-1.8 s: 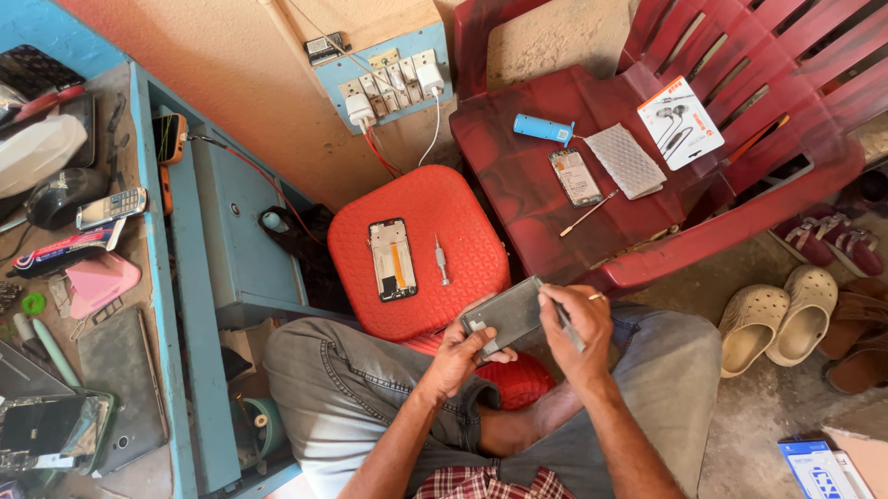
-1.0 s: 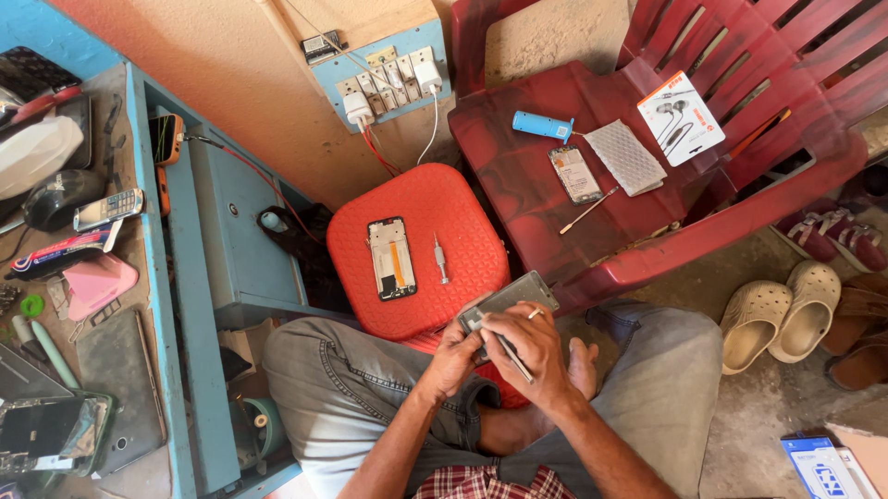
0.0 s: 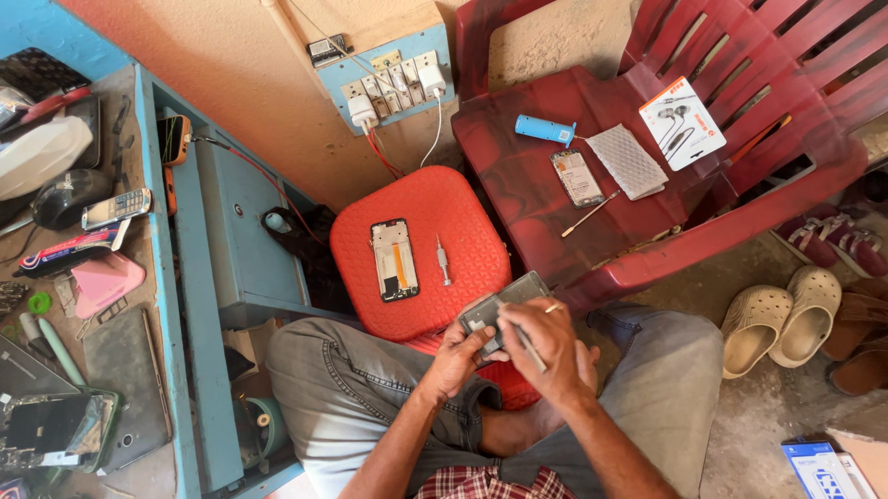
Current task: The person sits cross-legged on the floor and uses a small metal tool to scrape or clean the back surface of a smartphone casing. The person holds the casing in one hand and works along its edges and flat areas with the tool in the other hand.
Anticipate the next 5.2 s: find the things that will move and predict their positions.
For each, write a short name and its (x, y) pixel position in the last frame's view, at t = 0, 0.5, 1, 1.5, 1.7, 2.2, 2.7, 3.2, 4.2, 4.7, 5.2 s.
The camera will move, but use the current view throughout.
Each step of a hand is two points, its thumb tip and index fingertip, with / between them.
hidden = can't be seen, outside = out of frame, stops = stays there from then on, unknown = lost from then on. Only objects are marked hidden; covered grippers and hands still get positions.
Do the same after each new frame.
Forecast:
silver metal scraping tool: (524, 341) (501, 349) (522, 338) (533, 330) (535, 329) stops
right hand: (502, 324)/(503, 312) (480, 337)/(480, 326) (497, 322)/(500, 312) (511, 315)/(513, 305) stops

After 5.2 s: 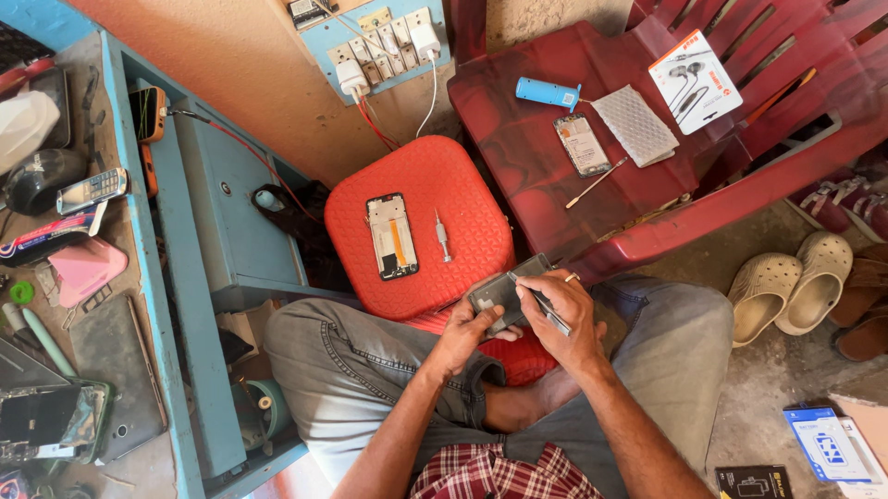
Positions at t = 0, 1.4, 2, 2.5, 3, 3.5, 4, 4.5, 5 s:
dark grey smartphone casing: (512, 292) (513, 292) (512, 292) (512, 291) (511, 291) (510, 291) (505, 294) (514, 317) (506, 307)
silver metal scraping tool: (544, 305) (544, 303) (544, 303) (546, 302) (551, 299) (563, 296) (565, 297) (552, 304) (540, 310)
left hand: (497, 307)/(504, 286) (498, 307)/(506, 290) (499, 308)/(505, 288) (498, 306)/(507, 292) (497, 306)/(507, 295) (494, 305)/(503, 285) (493, 307)/(501, 284) (511, 327)/(516, 297) (503, 309)/(506, 288)
right hand: (520, 289)/(521, 280) (520, 289)/(523, 278) (522, 287)/(523, 278) (523, 287)/(524, 277) (529, 282)/(529, 273) (541, 276)/(543, 266) (544, 274)/(545, 265) (525, 286)/(526, 273) (516, 291)/(516, 271)

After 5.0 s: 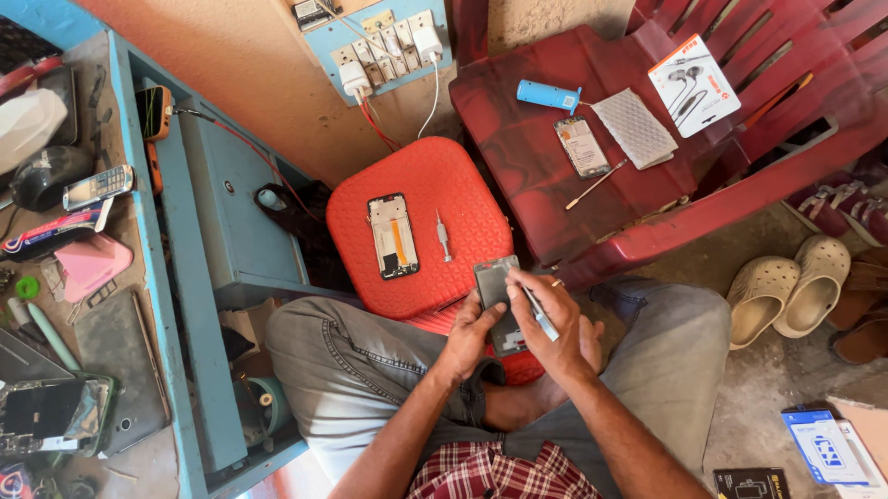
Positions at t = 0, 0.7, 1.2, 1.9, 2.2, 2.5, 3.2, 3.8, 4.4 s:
silver metal scraping tool: (536, 308) (529, 305) (537, 297) (529, 306) (534, 301) (533, 301) (525, 309) (527, 309) (518, 318)
left hand: (500, 307)/(503, 286) (467, 289)/(506, 281) (472, 298)/(500, 276) (475, 298)/(500, 275) (469, 297)/(496, 274) stops

